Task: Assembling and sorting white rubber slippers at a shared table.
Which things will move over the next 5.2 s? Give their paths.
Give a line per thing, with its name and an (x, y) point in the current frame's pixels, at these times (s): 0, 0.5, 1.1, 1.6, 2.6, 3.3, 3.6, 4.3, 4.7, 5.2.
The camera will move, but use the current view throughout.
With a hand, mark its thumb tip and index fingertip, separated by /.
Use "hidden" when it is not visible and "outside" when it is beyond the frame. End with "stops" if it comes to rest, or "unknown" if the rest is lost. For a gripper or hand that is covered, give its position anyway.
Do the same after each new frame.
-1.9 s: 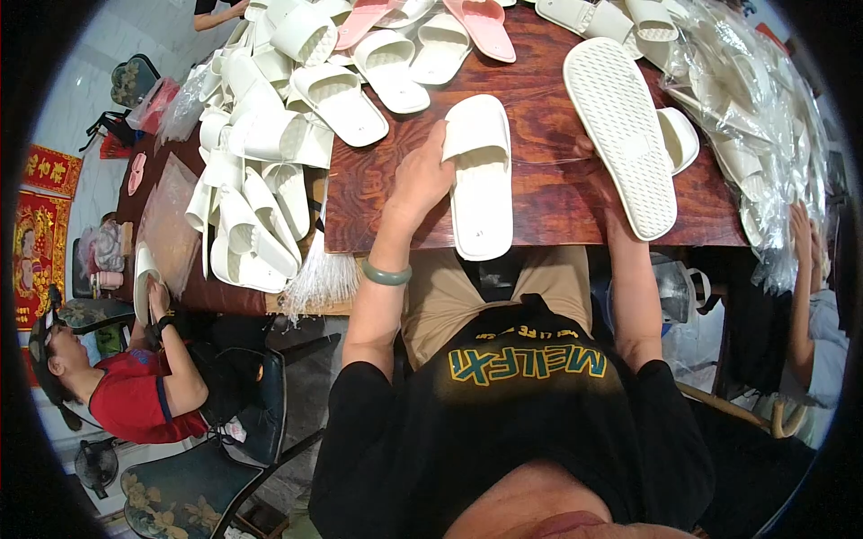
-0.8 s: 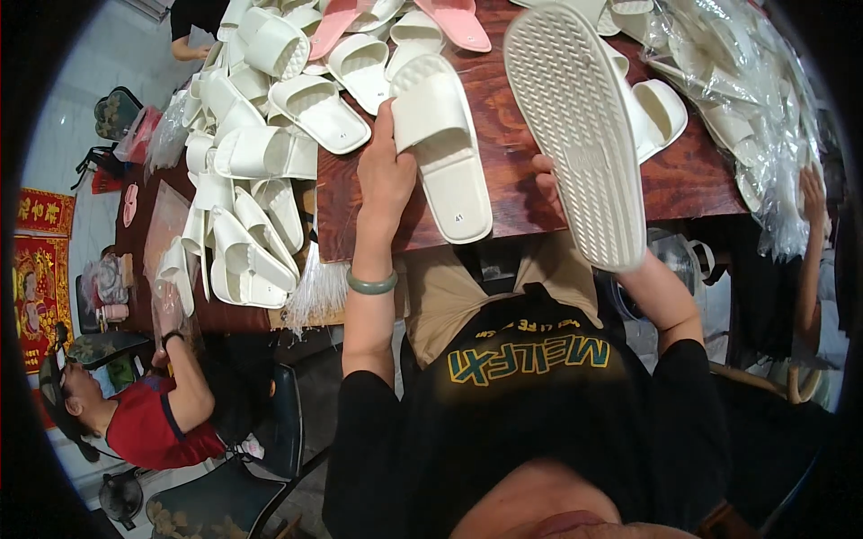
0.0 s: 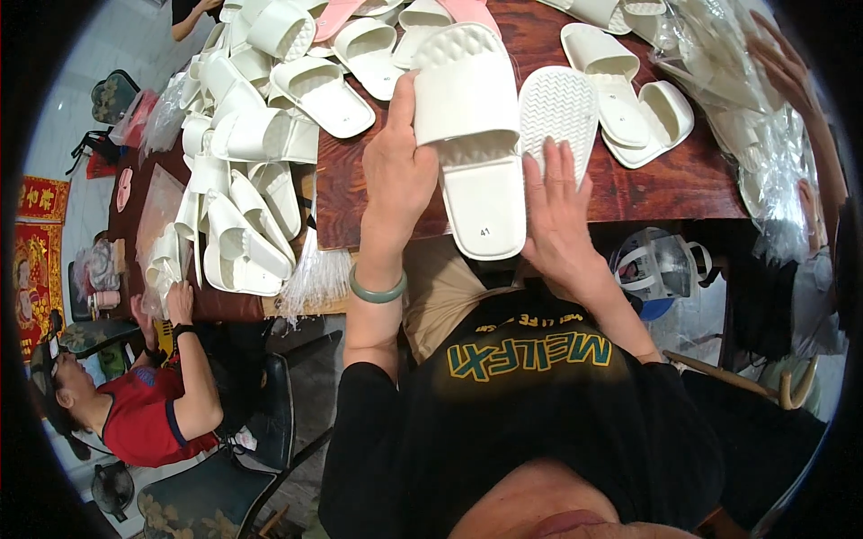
white rubber slipper: (472, 141) (446, 142) (473, 153) (471, 135) (474, 151) (473, 150) (472, 150) (466, 149) stops
white rubber slipper: (558, 132) (583, 118) (559, 130) stops
left hand: (418, 134)/(414, 72) (402, 133)/(393, 85) (453, 134)/(427, 110) (470, 126)/(509, 133) (440, 69)/(437, 87) (462, 86)/(463, 95) (459, 88)/(461, 94) (425, 83)/(428, 99) (439, 90)/(445, 95) (431, 96)/(436, 105)
right hand: (524, 213)/(537, 158) (597, 179)/(604, 139) (599, 145)/(609, 120) (508, 216)/(493, 188) (496, 137)/(502, 138) (478, 124)/(484, 125) (490, 135)/(492, 132) (477, 128)/(484, 131) stops

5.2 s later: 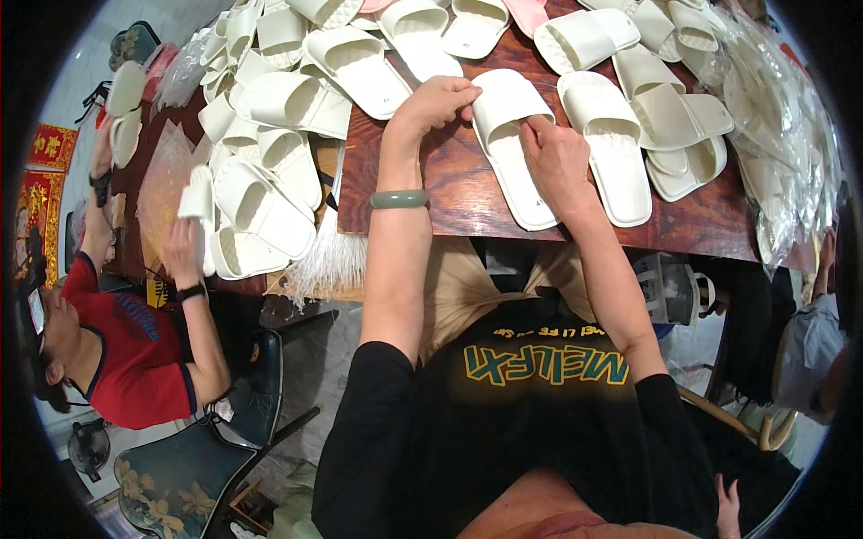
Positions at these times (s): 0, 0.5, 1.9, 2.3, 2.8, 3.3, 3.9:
white rubber slipper: (519, 148) hidden hidden (412, 253) stops
bundle of clear plastic bags: hidden (524, 173) (460, 108) (471, 67) (446, 35) (417, 65) (433, 74)
clear plastic bag: hidden hidden (172, 266) (172, 266) (172, 266) (181, 263) (97, 291)
left hand: (480, 88)/(482, 97) (467, 127)/(469, 138) (448, 174)/(457, 176) (445, 106)/(453, 107) (437, 82)/(427, 61) (197, 250)/(204, 285) (128, 263)/(112, 251)
right hand: (526, 125)/(530, 129) (644, 152)/(639, 140) (545, 190)/(497, 140) (540, 140)/(494, 107) (469, 106)/(431, 79) (462, 130)/(431, 116) (454, 138)/(433, 120)

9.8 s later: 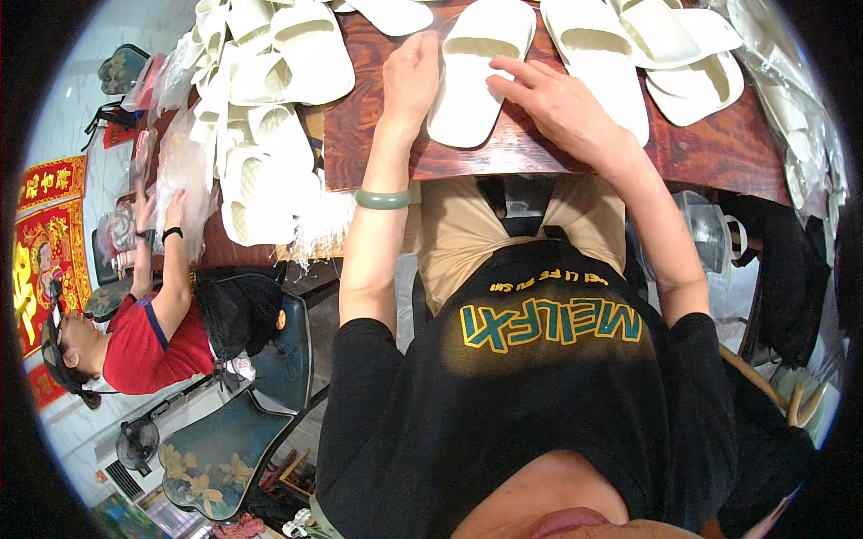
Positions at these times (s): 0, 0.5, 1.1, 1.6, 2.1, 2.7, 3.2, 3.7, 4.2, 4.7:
white rubber slipper: (481, 71) (498, 82) (527, 101) stops
white rubber slipper: (597, 65) (597, 65) (599, 67) (607, 68) (604, 63) (605, 62) (607, 64) (604, 67) (601, 58) (566, 65)
left hand: (431, 36)/(439, 36) (445, 52)/(452, 56) outside/(556, 0) (567, 15)/(567, 23) (555, 4)/(558, 9) (559, 14)/(563, 19) (558, 12)/(560, 8) (546, 2)/(550, 16) outside outside
right hand: (523, 93)/(507, 72) (530, 108)/(523, 102) (621, 86)/(624, 93) (592, 58)/(601, 62) (595, 54)/(601, 56) (591, 50)/(595, 51) (591, 54)/(594, 55) (590, 51)/(595, 53) (597, 57)/(601, 59) outside

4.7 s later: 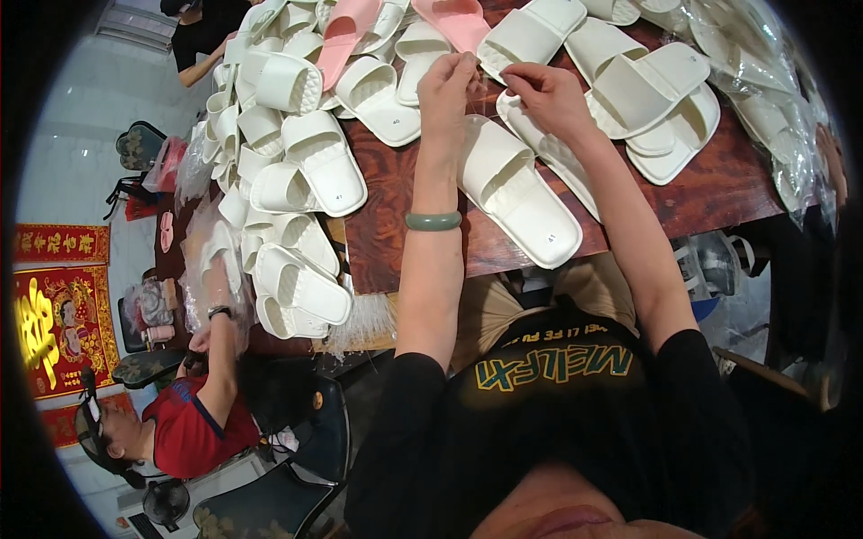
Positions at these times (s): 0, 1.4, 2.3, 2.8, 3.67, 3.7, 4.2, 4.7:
white rubber slipper: (516, 191) (516, 191) (516, 191) (516, 191) (493, 165) (488, 166) (443, 154) (343, 185)
white rubber slipper: (553, 151) (553, 152) (551, 148) (551, 148) (568, 144) (562, 143) (522, 144) (441, 195)
left hand: (471, 54)/(478, 58) (502, 72)/(506, 74) (506, 74)/(510, 73) (495, 66)/(501, 67) (551, 144)/(520, 156) (550, 137)/(519, 151) (473, 142)/(459, 140) (378, 207)/(378, 189)
right hand: (507, 80)/(503, 74) (516, 71)/(517, 72) (516, 76)/(514, 77) (523, 69)/(523, 70) (541, 67)/(535, 81) (541, 66)/(532, 82) (545, 56)/(534, 66) (547, 73)/(548, 90)

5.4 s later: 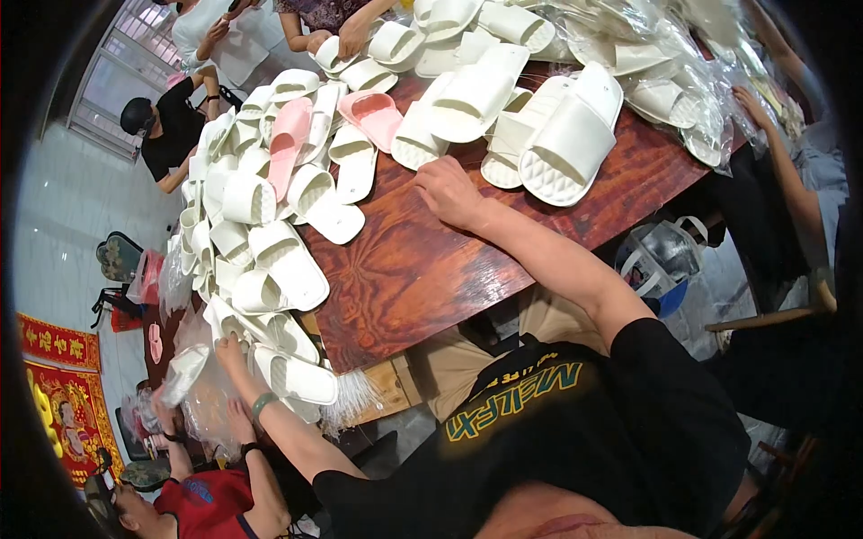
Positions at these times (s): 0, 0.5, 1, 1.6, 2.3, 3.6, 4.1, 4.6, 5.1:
white rubber slipper: (572, 135) (560, 138) (526, 123) (414, 214) (405, 256) (422, 253) (426, 262) (427, 262) (424, 268)
white rubber slipper: (479, 92) (479, 92) (479, 92) (426, 138) (449, 209) (456, 204) stops
left hand: (231, 334)/(235, 341) (196, 338)/(191, 321) (352, 202)/(356, 204) (319, 211)/(326, 204) (352, 220)/(372, 202) (365, 192)/(373, 201) (372, 185)/(380, 202) (392, 177)/(399, 187) (389, 162)/(398, 159)
right hand: (420, 189)/(420, 187) (563, 110)/(582, 73) (483, 84)/(484, 74) (462, 150)/(437, 159) (453, 261)/(437, 241) (470, 268)/(473, 264) (430, 230)/(439, 230) (432, 231)/(436, 230) (487, 275)/(472, 259)

